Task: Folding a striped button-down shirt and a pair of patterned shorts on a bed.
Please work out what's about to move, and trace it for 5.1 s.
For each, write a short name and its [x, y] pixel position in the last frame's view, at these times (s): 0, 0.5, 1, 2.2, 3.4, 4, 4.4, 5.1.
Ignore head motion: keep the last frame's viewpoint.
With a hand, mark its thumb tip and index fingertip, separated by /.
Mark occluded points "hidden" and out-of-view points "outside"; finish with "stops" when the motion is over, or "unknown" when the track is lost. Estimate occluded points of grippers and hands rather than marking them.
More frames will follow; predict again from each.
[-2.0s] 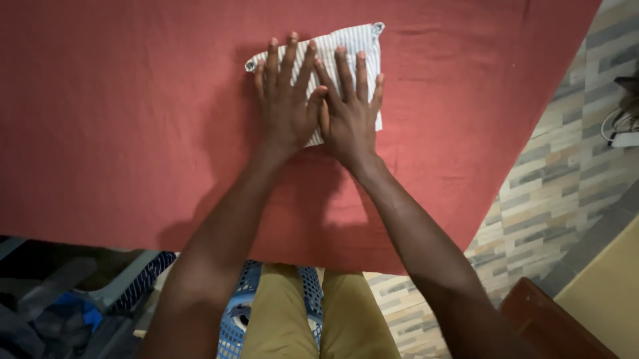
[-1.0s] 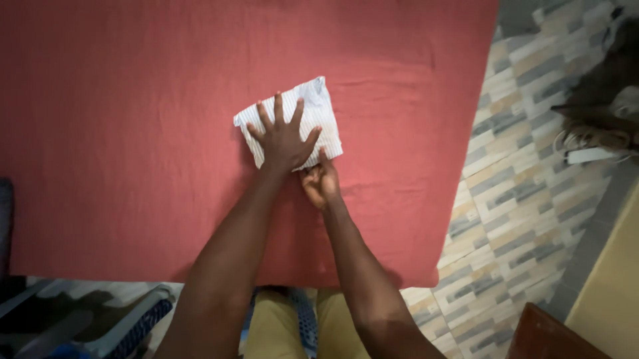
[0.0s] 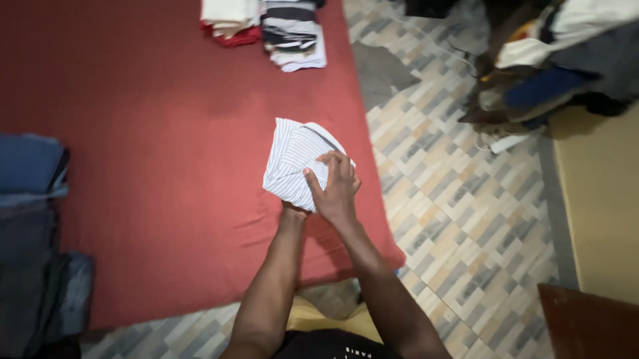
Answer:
white striped button-down shirt: [305, 165] [379, 151] [375, 111] [251, 166] [236, 182] [234, 228] [250, 226] [228, 186]
left hand: [286, 162]/[307, 147] [354, 132]/[377, 120] [348, 108]/[372, 93] [231, 184]/[225, 159] [279, 171]/[247, 163] [263, 233]/[250, 252] [282, 245]/[272, 264] [336, 305]/[329, 321]
right hand: [305, 171]/[319, 155] [395, 139]/[423, 113] [367, 104]/[381, 79] [259, 127]/[249, 122] [256, 140]/[255, 140] [247, 210]/[232, 204] [275, 227]/[249, 224] [326, 295]/[291, 304]

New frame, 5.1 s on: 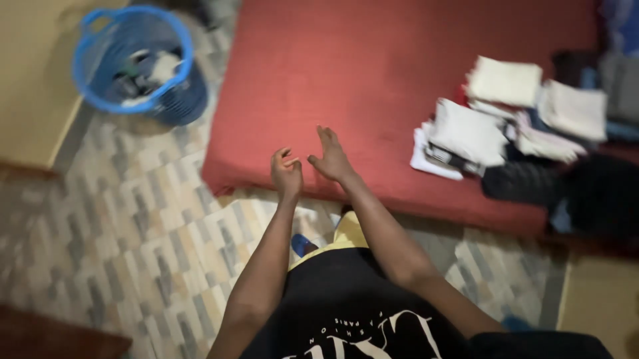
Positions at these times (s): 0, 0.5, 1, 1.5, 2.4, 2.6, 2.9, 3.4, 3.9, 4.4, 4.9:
black shorts with white pattern: [132, 82] [132, 82] [132, 82] [132, 82] [156, 115] [151, 110] [186, 114] [262, 169] [362, 158] [431, 119] outside
left hand: [296, 161]/[287, 148] [252, 194]/[242, 185] [222, 216]/[219, 209] [173, 207]/[173, 202] [142, 158]/[140, 154] [141, 164]/[140, 160] [145, 169]/[150, 169] [251, 192]/[272, 164] [392, 150]/[390, 110] [471, 49]/[437, 7] [517, 145]/[555, 124]
right hand: [309, 158]/[320, 124] [266, 184]/[270, 149] [231, 211]/[234, 174] [201, 208]/[198, 178] [185, 146]/[188, 145] [175, 133]/[182, 135] [195, 152]/[185, 145] [333, 237]/[342, 198] [398, 158]/[405, 143] [499, 140]/[517, 119] outside

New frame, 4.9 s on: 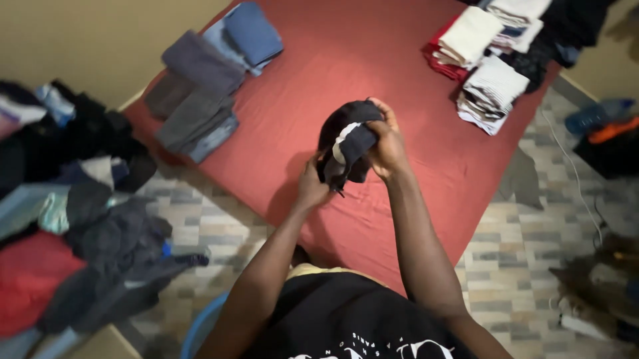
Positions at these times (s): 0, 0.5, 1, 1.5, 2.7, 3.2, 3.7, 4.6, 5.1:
black shorts with white pattern: [347, 143] [354, 143] [350, 158] [359, 178] [372, 140] [363, 128] [357, 131] [380, 157] [396, 154]
left hand: [327, 172]/[321, 153] [312, 76]/[317, 68] [324, 102]/[313, 107] [375, 96]/[360, 90] [353, 175]/[348, 168] [361, 181]/[360, 172] [357, 200]/[360, 198] [428, 147]/[426, 138] unknown
right hand: [368, 124]/[369, 100] [425, 153]/[426, 141] [418, 195]/[413, 182] [467, 174]/[468, 173] [419, 187]/[425, 185] [423, 132]/[423, 122] [393, 180]/[416, 176] [411, 246]/[410, 249] [374, 201]/[383, 201]

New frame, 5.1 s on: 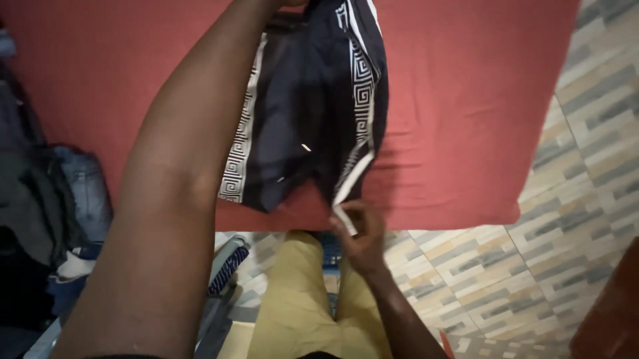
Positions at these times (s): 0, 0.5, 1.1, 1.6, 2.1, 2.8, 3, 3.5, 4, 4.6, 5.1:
black shorts with white pattern: [310, 105] [232, 100] [235, 94] [238, 99] [245, 106] [218, 70] [225, 44] [252, 44] [250, 51] [264, 38] [289, 73]
right hand: [333, 219]/[344, 207] [199, 224]/[173, 206] [242, 102]/[220, 77] [286, 160]/[302, 145] [278, 190]/[279, 184] [303, 105]/[315, 86] [314, 43]/[320, 23] [252, 69]/[246, 28] [305, 60]/[298, 17] [315, 44]/[340, 11] [295, 65]/[276, 61]

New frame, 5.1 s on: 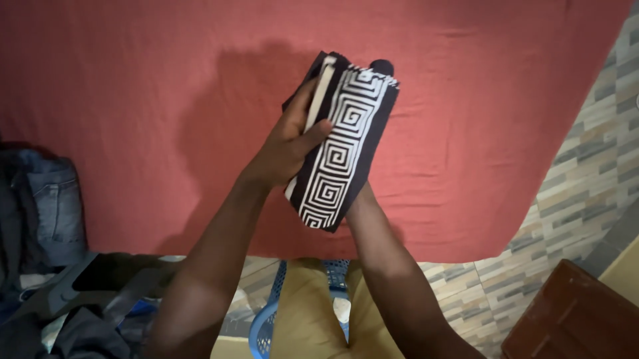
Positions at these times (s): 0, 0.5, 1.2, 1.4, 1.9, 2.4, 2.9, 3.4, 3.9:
black shorts with white pattern: [341, 140] [346, 147] [320, 139] [293, 121] [84, 49] outside [15, 9] [62, 56] [24, 51]
left hand: [333, 128]/[331, 78] [327, 129]/[293, 87] [323, 189]/[276, 123] [286, 179]/[239, 130] [62, 109]/outside [75, 73]/[31, 33] [54, 51]/[2, 71] [97, 108]/[71, 110] [107, 91]/[32, 71]
right hand: [340, 126]/[318, 115] [343, 129]/[322, 125] [321, 121]/[335, 90] [304, 96]/[310, 83] [105, 14]/outside [61, 3]/outside outside [20, 27]/outside [33, 35]/[8, 5]

